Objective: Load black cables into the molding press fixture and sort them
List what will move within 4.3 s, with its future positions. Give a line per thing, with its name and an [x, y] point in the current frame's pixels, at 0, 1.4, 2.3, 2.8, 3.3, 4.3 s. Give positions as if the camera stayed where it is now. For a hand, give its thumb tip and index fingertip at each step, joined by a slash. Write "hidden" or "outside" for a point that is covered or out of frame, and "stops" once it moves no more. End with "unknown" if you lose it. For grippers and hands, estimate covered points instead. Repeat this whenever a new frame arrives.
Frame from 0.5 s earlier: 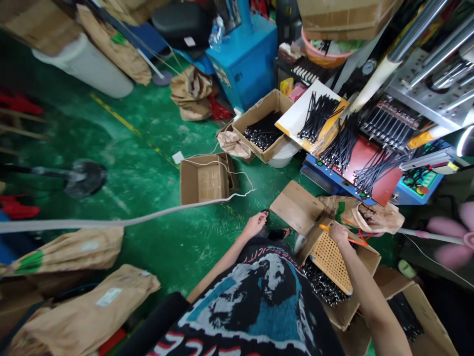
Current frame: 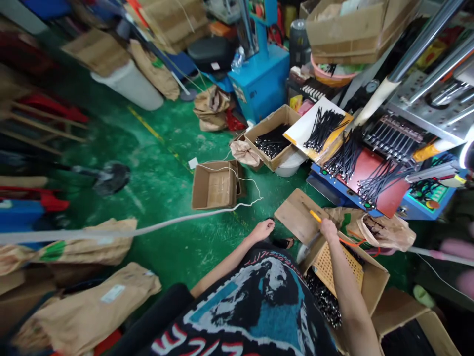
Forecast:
orange air blow gun: hidden [328, 240] [283, 242] [274, 246] [272, 237] [296, 251]
left hand: [277, 223]/[276, 222] [274, 212]/[276, 212] [293, 242]/[293, 245] [286, 247]/[287, 254] [283, 239]/[284, 247] [261, 203]/[263, 205]

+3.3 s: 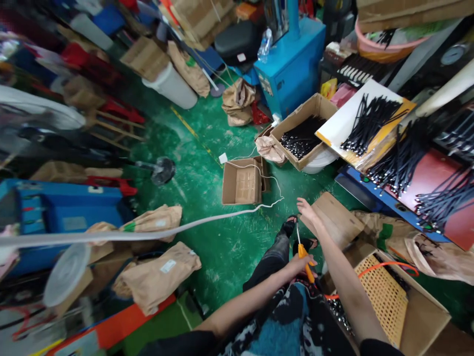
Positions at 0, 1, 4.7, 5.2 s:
orange air blow gun: [303, 254] [322, 266] [444, 323] [444, 323]
tan perforated plastic stool: [382, 301] [382, 301] [334, 229] hidden
left hand: [313, 254]/[315, 263] [290, 211]/[291, 213] [277, 188]/[276, 187] unknown
right hand: [294, 206]/[294, 202] [328, 275]/[332, 271] [330, 244]/[329, 244] unknown

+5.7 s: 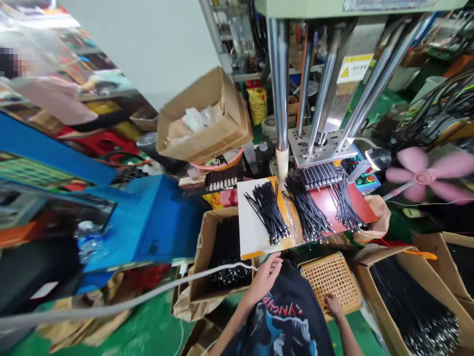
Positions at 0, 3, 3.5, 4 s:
left hand: [279, 263]/[280, 255] [252, 227]/[249, 229] [260, 224]/[257, 227] unknown

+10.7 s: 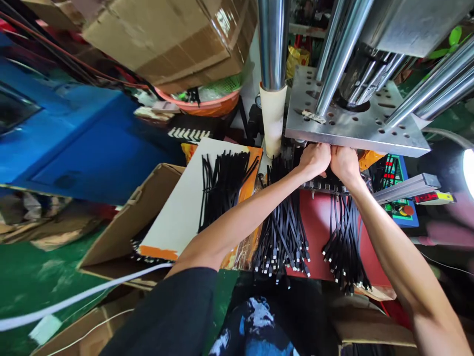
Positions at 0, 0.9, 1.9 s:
blue-handled cutting pliers: hidden [284, 225] [290, 258]
left hand: [327, 147]/[327, 159] [273, 227]/[271, 259] [282, 258]/[272, 297]
right hand: [325, 147]/[329, 153] [320, 208]/[318, 207] [407, 260]/[401, 258]

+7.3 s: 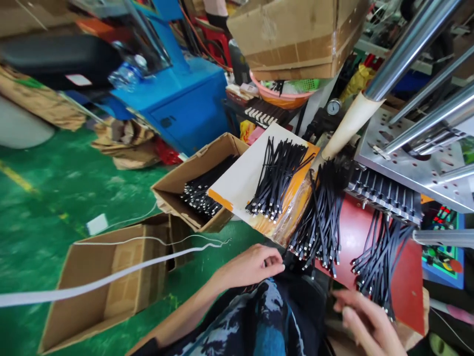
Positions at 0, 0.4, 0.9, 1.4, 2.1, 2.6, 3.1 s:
black flat cable: hidden hidden [306, 266] [299, 262] [312, 227] hidden hidden
left hand: [283, 268]/[282, 271] [294, 261]/[287, 277] [311, 264]/[299, 279] [291, 285]/[281, 294] [309, 252]/[298, 261] [289, 254]/[290, 252] [258, 229]/[259, 217]
right hand: [339, 312]/[332, 299] [323, 224]/[321, 229] [306, 250]/[304, 264] [304, 241]/[302, 251] [321, 187]/[318, 195] [342, 229]/[340, 221] [336, 243]/[331, 235]

